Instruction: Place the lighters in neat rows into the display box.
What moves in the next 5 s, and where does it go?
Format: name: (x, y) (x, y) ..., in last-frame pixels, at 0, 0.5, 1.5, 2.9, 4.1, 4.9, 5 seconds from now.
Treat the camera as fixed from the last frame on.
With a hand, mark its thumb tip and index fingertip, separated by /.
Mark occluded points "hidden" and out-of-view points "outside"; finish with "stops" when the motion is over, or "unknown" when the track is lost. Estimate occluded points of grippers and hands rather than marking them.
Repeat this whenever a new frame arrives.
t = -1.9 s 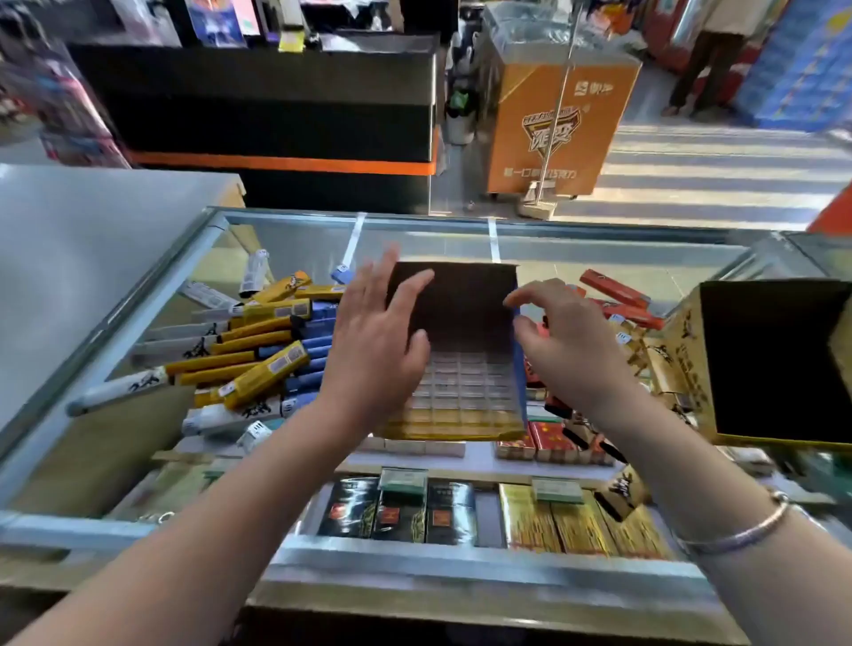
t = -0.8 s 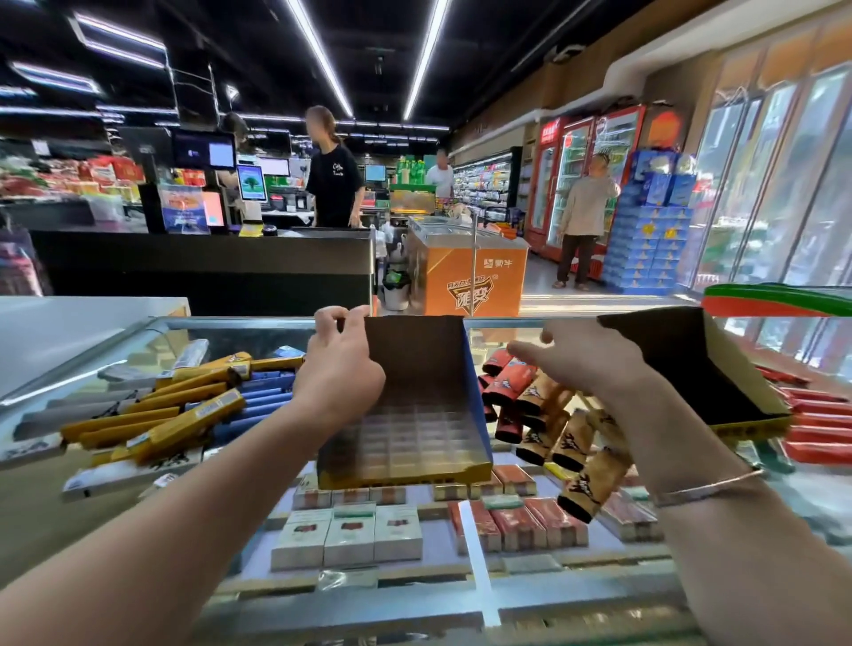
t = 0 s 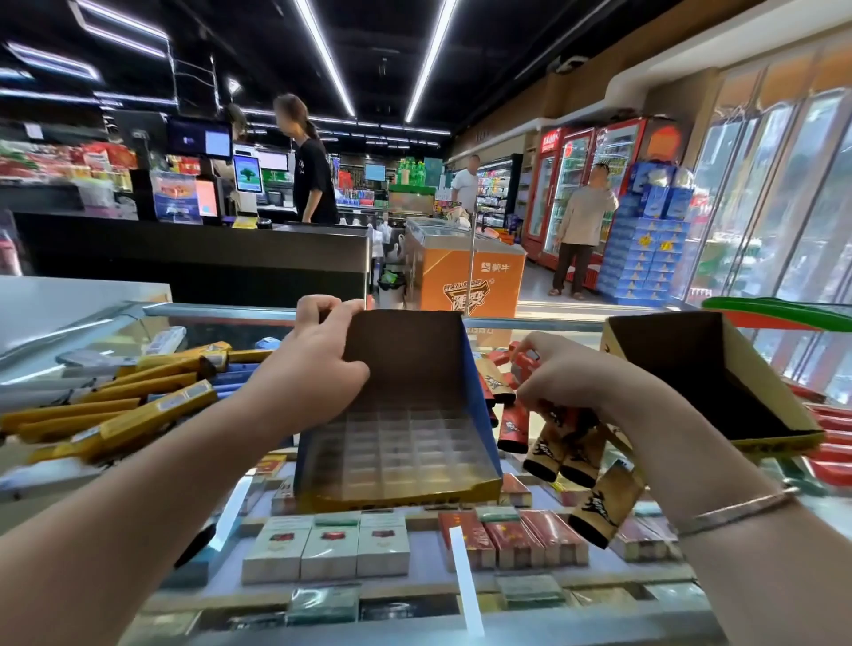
cardboard display box with slotted tray: (402, 410) (401, 427) (413, 413) stops
gold lighter: hidden (468, 365) (333, 351) (341, 350) (335, 359) stops
red lighter: (527, 365) (500, 331) (465, 326) (468, 322) (440, 342) (392, 313) (371, 313)
gold lighter: hidden (524, 376) hidden hidden hidden (467, 375) (483, 362)
left hand: (363, 359)/(357, 292) (432, 332)/(431, 314) (362, 328)/(372, 310) (349, 316)/(359, 311) (383, 299)/(380, 281) (363, 277)/(375, 265) (356, 286)/(369, 273)
right hand: (507, 399)/(510, 361) (459, 309)/(473, 285) (441, 317)/(443, 299) (443, 314)/(452, 290) (387, 333)/(413, 319) (453, 282)/(437, 315) (481, 266)/(464, 299)

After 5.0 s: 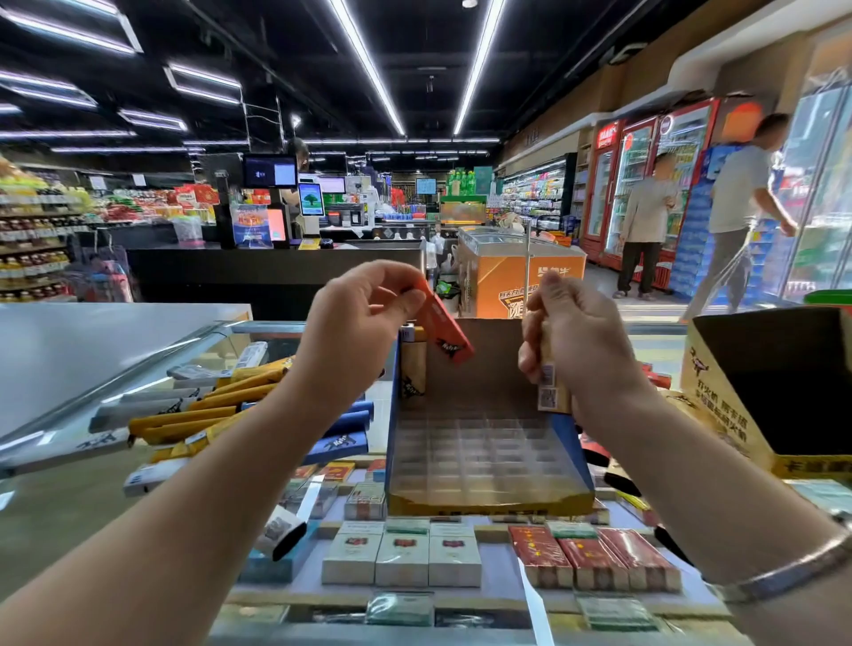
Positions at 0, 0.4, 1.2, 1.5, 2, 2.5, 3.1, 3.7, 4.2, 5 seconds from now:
cardboard display box with slotted tray: (482, 424) (482, 424) (482, 420) (454, 424) (449, 428) (449, 428) (459, 423) (461, 421) (463, 416) (467, 414)
red lighter: (441, 322) (439, 357) (440, 358) (425, 359) stops
gold lighter: (551, 369) (605, 394) (554, 367) (526, 353) (479, 358) (468, 334) (385, 355) (394, 367) (402, 361) (402, 361)
left hand: (421, 297)/(433, 284) (438, 328)/(447, 314) (439, 348)/(447, 296) (476, 328)/(497, 289) (483, 324)/(483, 314) (452, 317)/(459, 306) (416, 323)/(416, 309) (410, 332)/(417, 326) (406, 347)/(419, 310) (405, 346)/(418, 311)
right hand: (545, 271)/(529, 305) (556, 290)/(555, 299) (541, 338)/(529, 303) (521, 375)/(493, 287) (480, 380)/(464, 298) (482, 326)/(481, 318) (519, 376)/(500, 317) (524, 373)/(503, 317) (567, 323)/(566, 324) (554, 362)/(549, 339)

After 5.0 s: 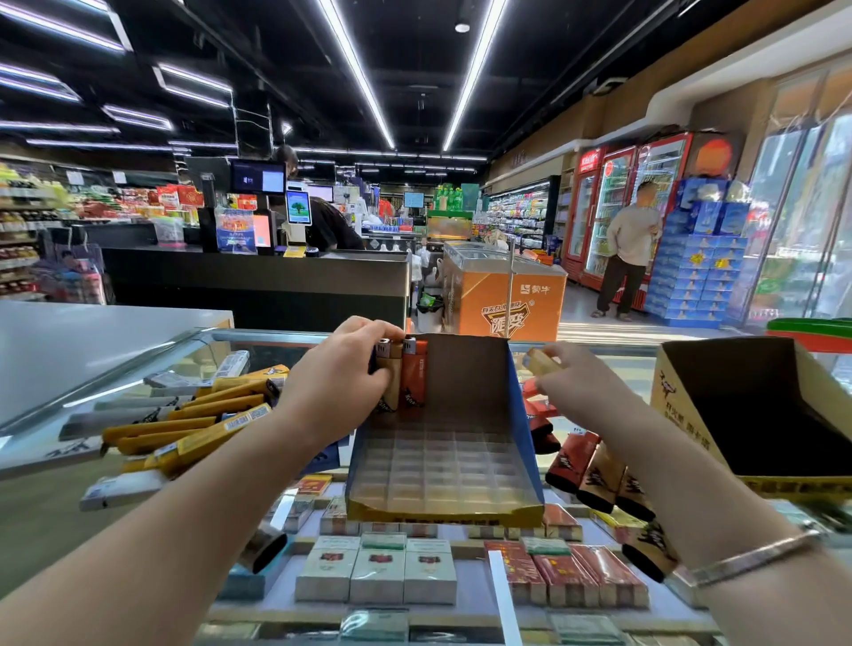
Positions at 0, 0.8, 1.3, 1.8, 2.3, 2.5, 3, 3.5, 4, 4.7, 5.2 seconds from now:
cardboard display box with slotted tray: (449, 430) (447, 431) (448, 432) (446, 436) (461, 435) (461, 435) (461, 435) (460, 432) (473, 434) stops
red lighter: hidden hidden hidden (534, 384) (469, 367) (459, 372) (422, 366) (417, 382) (430, 379) (431, 386) hidden
red lighter: hidden hidden hidden (547, 384) (489, 359) (482, 358) (551, 318) (523, 349) (541, 312) (449, 349) (433, 359)
gold lighter: (543, 364) (530, 381) (537, 370) (545, 359) (498, 336) (492, 337) (570, 303) (537, 332) (554, 309) (474, 347) (541, 323)
left hand: (390, 361)/(404, 327) (391, 360)/(403, 326) (392, 362)/(406, 328) (396, 362)/(408, 330) (440, 325)/(444, 319) (456, 341)/(466, 318) (421, 339)/(434, 318) (421, 357)/(428, 338) (439, 392)/(443, 329) (445, 333)/(448, 319) (422, 331)/(432, 307)
right hand: (533, 381)/(529, 359) (529, 409)/(525, 391) (518, 426)/(522, 414) (531, 400)/(534, 381) (460, 380)/(463, 355) (451, 382)/(448, 361) (521, 322)/(538, 330) (496, 356)/(510, 337) (525, 316)/(532, 311) (437, 362)/(427, 359) (511, 324)/(504, 333)

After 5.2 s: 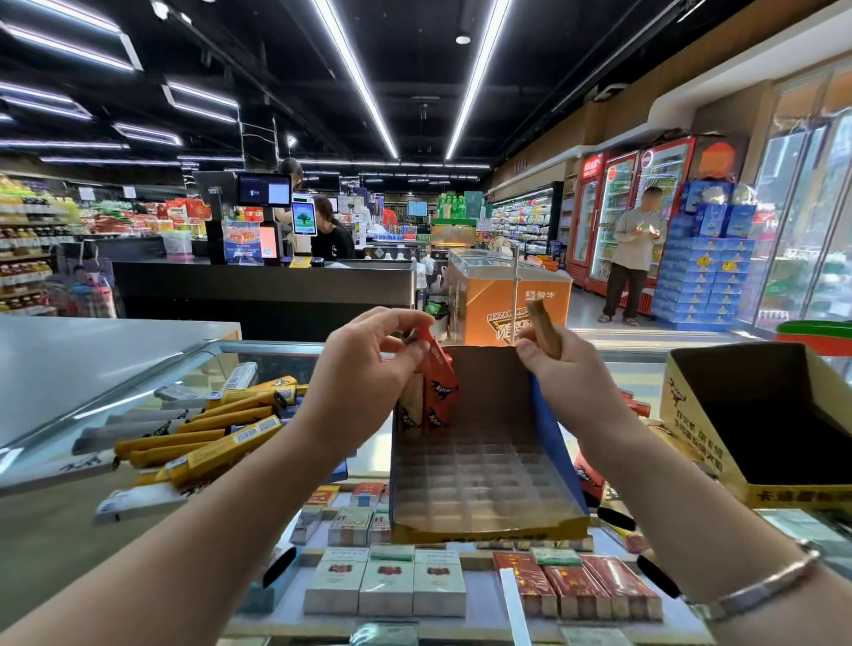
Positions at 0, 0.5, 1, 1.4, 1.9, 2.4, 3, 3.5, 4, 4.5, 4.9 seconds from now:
red lighter: (438, 370) (441, 394) (434, 400) stops
gold lighter: (546, 332) (534, 346) (531, 346) (530, 347) (530, 348) (526, 324) (426, 367) (406, 398) (404, 401) (404, 394) (404, 394)
left hand: (427, 342)/(437, 318) (440, 368)/(450, 340) (437, 375)/(449, 351) (435, 370)/(447, 350) (437, 378)/(449, 361) (449, 346)/(446, 301) (430, 341)/(428, 320) (422, 373)/(429, 357) (417, 371)/(418, 365) (422, 397)/(423, 343) (423, 390)/(422, 342)
right hand: (516, 333)/(509, 342) (517, 368)/(505, 353) (511, 365)/(499, 355) (511, 360)/(500, 351) (510, 362)/(501, 349) (488, 333)/(492, 348) (509, 326)/(500, 336) (505, 369)/(504, 348) (518, 376)/(508, 360) (569, 337)/(571, 344) (540, 454)/(556, 432)

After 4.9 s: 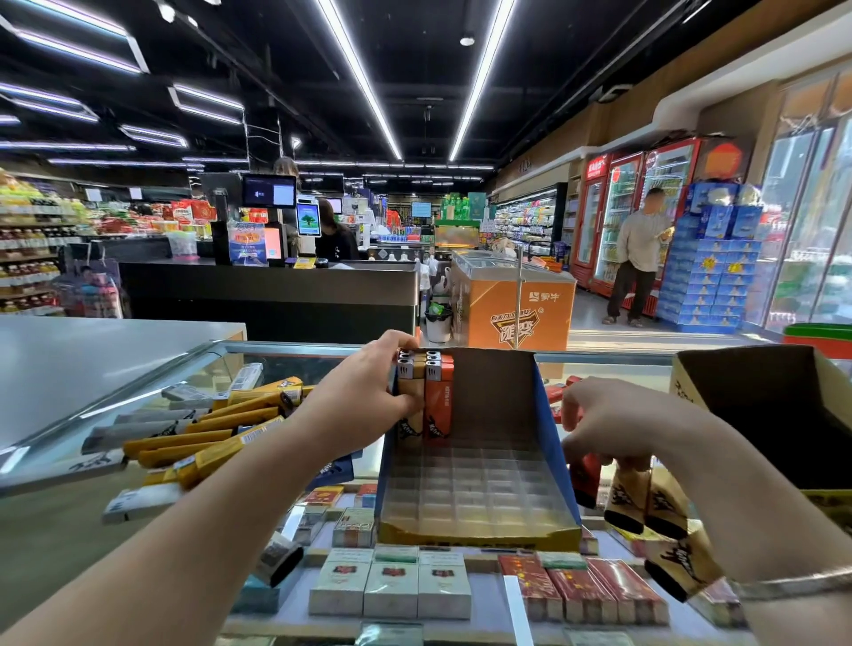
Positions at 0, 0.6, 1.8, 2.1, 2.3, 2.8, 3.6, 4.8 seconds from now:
gold lighter: hidden hidden hidden (608, 415) (581, 367) (488, 405) (414, 401) (410, 400)
gold lighter: hidden hidden hidden (630, 437) (604, 397) (532, 444) (552, 412) (549, 417)
red lighter: (584, 473) (641, 435) (622, 388) (618, 378) (614, 354) (514, 369) (570, 370) (563, 373)
left hand: (429, 392)/(427, 344) (431, 392)/(425, 347) (432, 391)/(426, 347) (431, 393)/(425, 347) (441, 380)/(427, 335) (489, 379)/(489, 355) (421, 374)/(442, 356) (420, 389)/(421, 362)
right hand: (545, 457)/(561, 434) (586, 394)/(588, 392) (597, 420)/(610, 389) (570, 388)/(598, 371) (555, 350)/(577, 320) (464, 401)/(471, 360) (503, 350)/(528, 352) (496, 354)/(519, 355)

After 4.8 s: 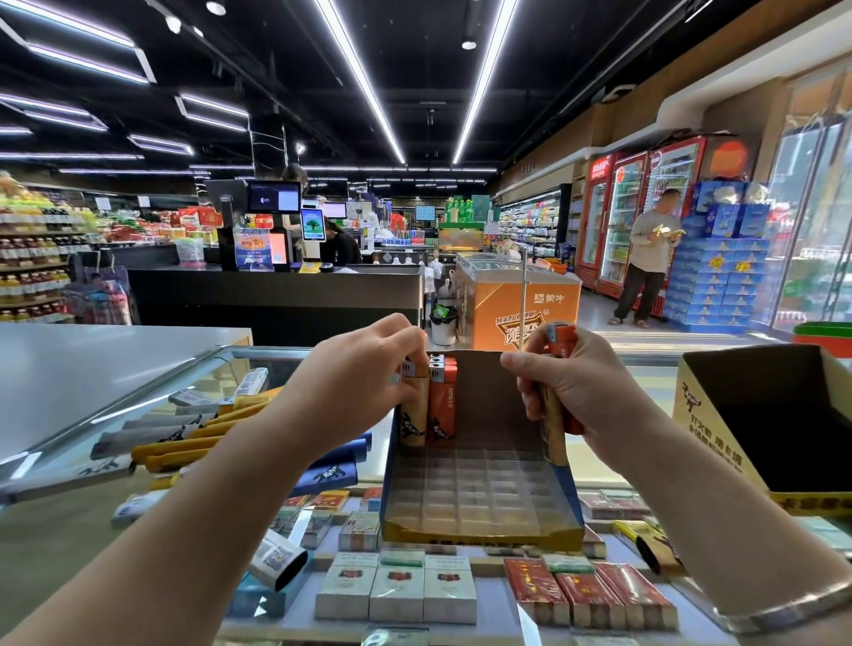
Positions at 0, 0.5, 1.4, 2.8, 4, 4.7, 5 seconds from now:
gold lighter: (552, 420) (554, 421) (490, 436) (414, 409) stops
red lighter: (566, 376) (566, 377) (508, 404) (534, 383) (446, 393) (442, 403) (445, 401)
left hand: (424, 392)/(424, 366) (426, 390)/(429, 371) (494, 402)/(492, 380) (448, 393)/(446, 371) (456, 374)/(464, 353) (452, 395)/(461, 355) (451, 409)/(446, 350)
right hand: (499, 357)/(522, 358) (498, 360)/(519, 358) (479, 432)/(463, 349) (506, 403)/(496, 373) (516, 407)/(512, 347) (538, 402)/(515, 351) (564, 355)/(552, 335)

